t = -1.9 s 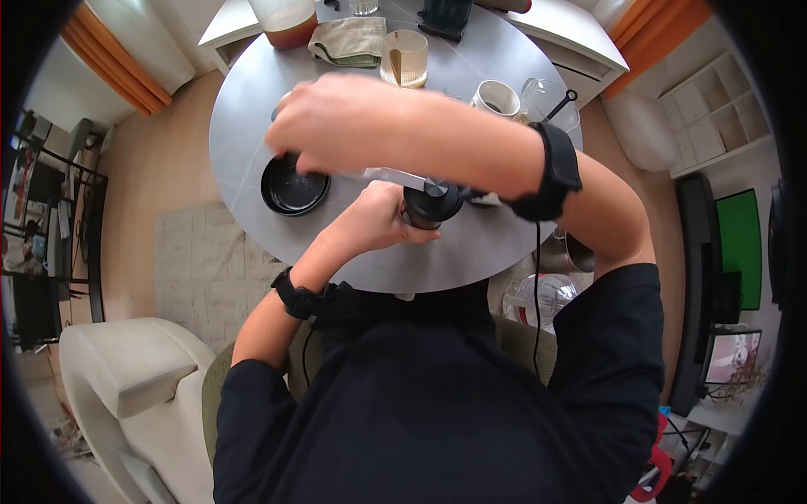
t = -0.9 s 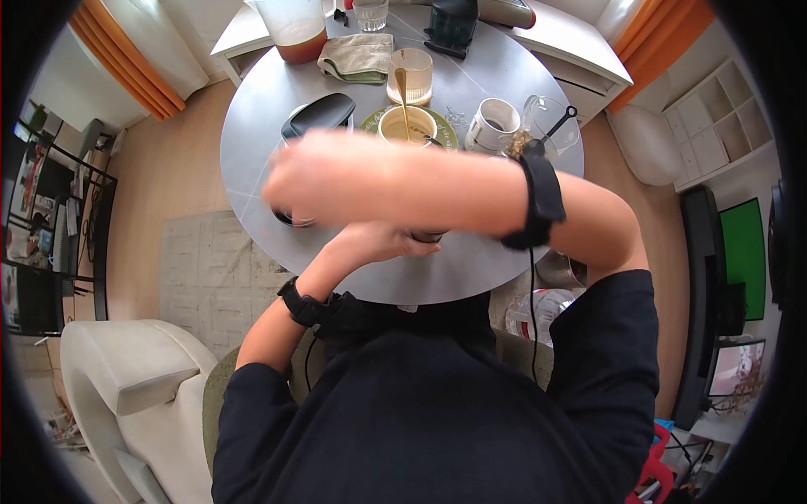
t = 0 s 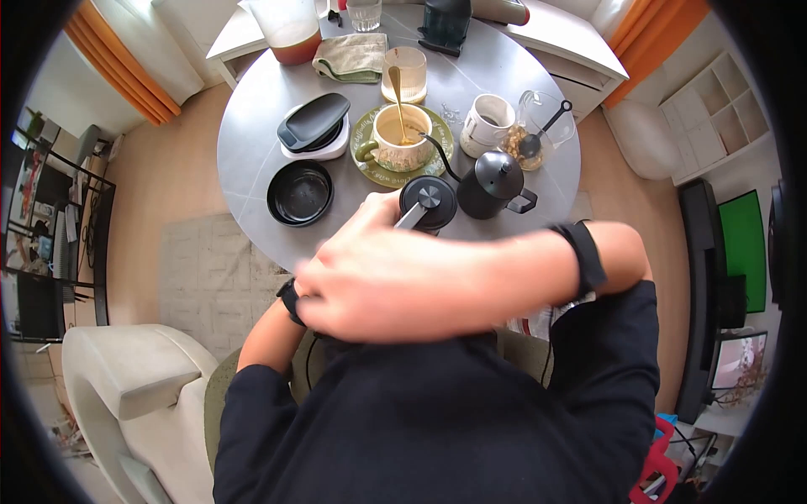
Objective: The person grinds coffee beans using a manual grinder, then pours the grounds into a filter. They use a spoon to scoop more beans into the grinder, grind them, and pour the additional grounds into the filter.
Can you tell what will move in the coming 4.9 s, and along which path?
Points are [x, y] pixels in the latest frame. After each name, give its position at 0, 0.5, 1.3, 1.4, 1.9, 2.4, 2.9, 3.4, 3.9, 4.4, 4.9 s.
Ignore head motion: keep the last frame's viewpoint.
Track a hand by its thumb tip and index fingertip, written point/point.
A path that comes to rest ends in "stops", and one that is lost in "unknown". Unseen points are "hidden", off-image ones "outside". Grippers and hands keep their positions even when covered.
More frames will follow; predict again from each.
right hand: [361, 304]/[356, 299] [499, 141]/[510, 123] [543, 314]/[557, 95] [568, 305]/[607, 95] [478, 354]/[441, 345] [369, 121]/[354, 96] [485, 357]/[467, 326] [411, 106]/[408, 82] [458, 356]/[464, 335] [348, 123]/[346, 97] [525, 320]/[524, 307]

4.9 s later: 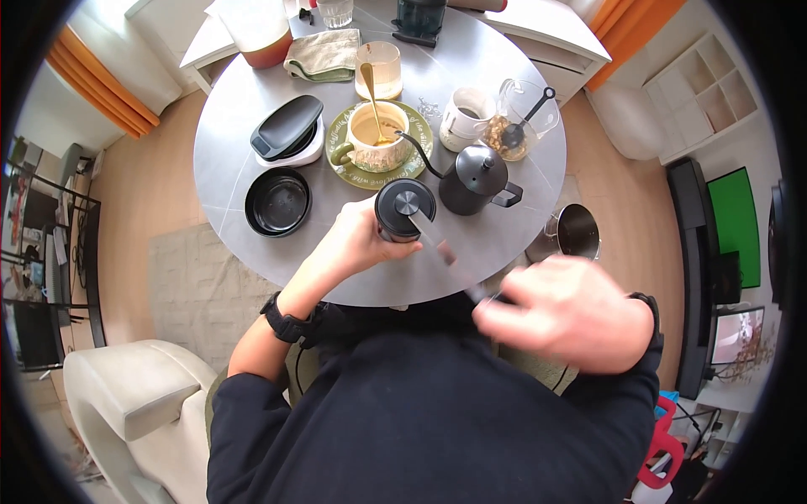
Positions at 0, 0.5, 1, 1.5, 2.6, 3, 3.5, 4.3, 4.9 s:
black manual coffee grinder: [403, 212] [402, 212] [405, 211] [402, 212] [404, 211] [401, 212] [404, 212] [396, 237] [401, 211]
right hand: [514, 328]/[511, 316] [341, 116]/[334, 92] [497, 345]/[484, 327] [343, 120]/[338, 95] [380, 113]/[374, 84] [504, 335]/[487, 323] [356, 116]/[351, 85] [280, 238]/[267, 204] [524, 303]/[506, 271]

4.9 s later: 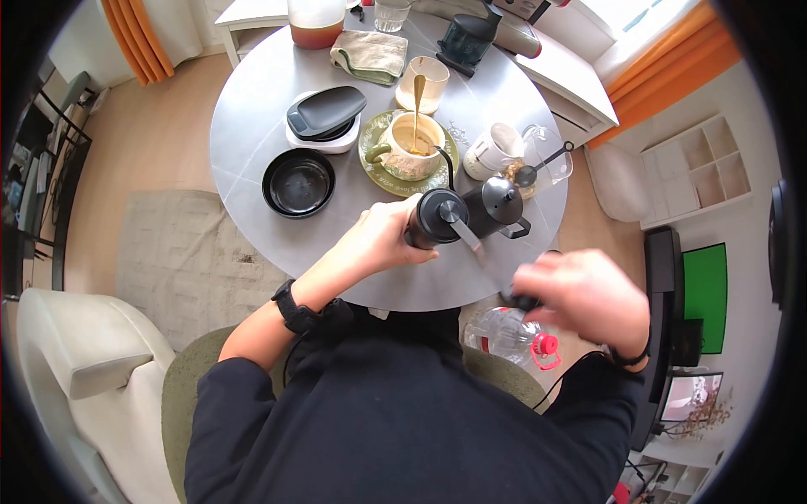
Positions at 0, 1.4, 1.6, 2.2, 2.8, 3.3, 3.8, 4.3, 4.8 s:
left hand: [432, 253]/[429, 217] [431, 257]/[427, 227] [436, 253]/[430, 226] [453, 252]/[447, 215] [433, 254]/[426, 226] [430, 249]/[432, 223] [439, 253]/[431, 226] [436, 251]/[430, 224] [429, 253]/[424, 219]
right hand: [534, 320]/[528, 289] [353, 147]/[354, 113] [472, 137]/[488, 112] [389, 339]/[372, 304] [527, 203]/[542, 176] [386, 332]/[378, 307] [494, 151]/[501, 126] [476, 369]/[466, 332] [348, 136]/[356, 103]

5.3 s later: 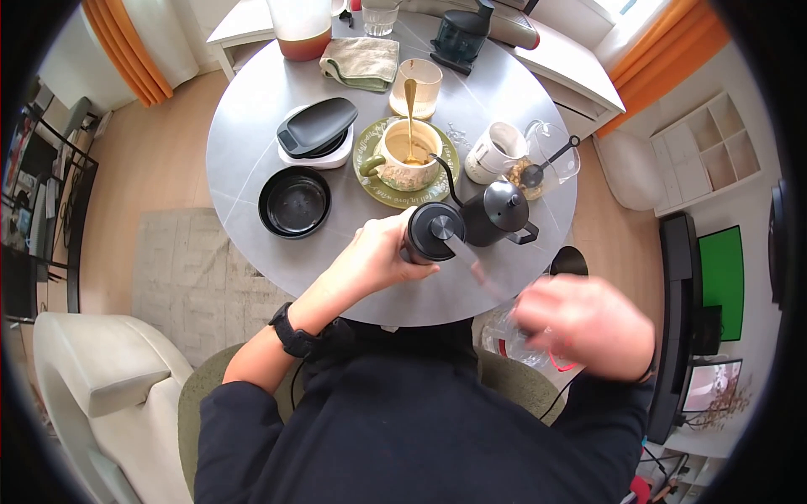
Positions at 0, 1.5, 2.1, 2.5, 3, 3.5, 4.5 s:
right hand: [536, 341]/[530, 324] [353, 153]/[355, 131] [453, 386]/[453, 373] [344, 144]/[373, 113] [491, 384]/[490, 363] [414, 131]/[420, 103] [493, 159]/[499, 130]

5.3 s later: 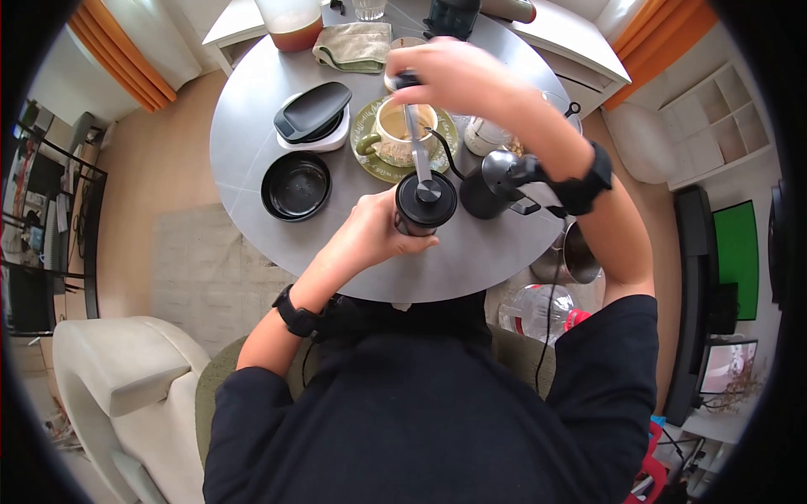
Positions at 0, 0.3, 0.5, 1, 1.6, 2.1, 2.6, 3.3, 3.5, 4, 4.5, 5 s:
right hand: [397, 104]/[400, 78] [547, 255]/[547, 218] [464, 365]/[448, 337] [394, 107]/[400, 80] [422, 360]/[421, 339] [372, 109]/[389, 78] [490, 353]/[489, 335] [534, 174]/[532, 144] [539, 313]/[537, 285] [323, 147]/[318, 117] [540, 309]/[539, 275] [316, 166]/[315, 136]

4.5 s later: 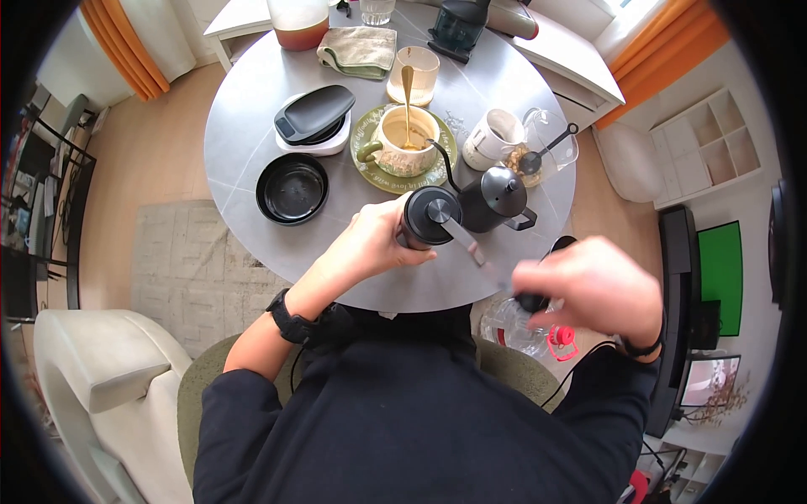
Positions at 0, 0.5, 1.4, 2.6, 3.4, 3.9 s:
black manual coffee grinder: [429, 219] [428, 221] [433, 201] [428, 217] [436, 217] [405, 186]
left hand: [431, 256]/[424, 224] [428, 253]/[417, 225] [446, 247]/[430, 217] [424, 257]/[417, 216] [472, 266]/[480, 207] [449, 241]/[449, 186]
right hand: [538, 323]/[538, 291] [323, 171]/[324, 139] [331, 289]/[332, 264] [313, 163]/[328, 131] [451, 304]/[421, 234] [379, 292]/[360, 227]

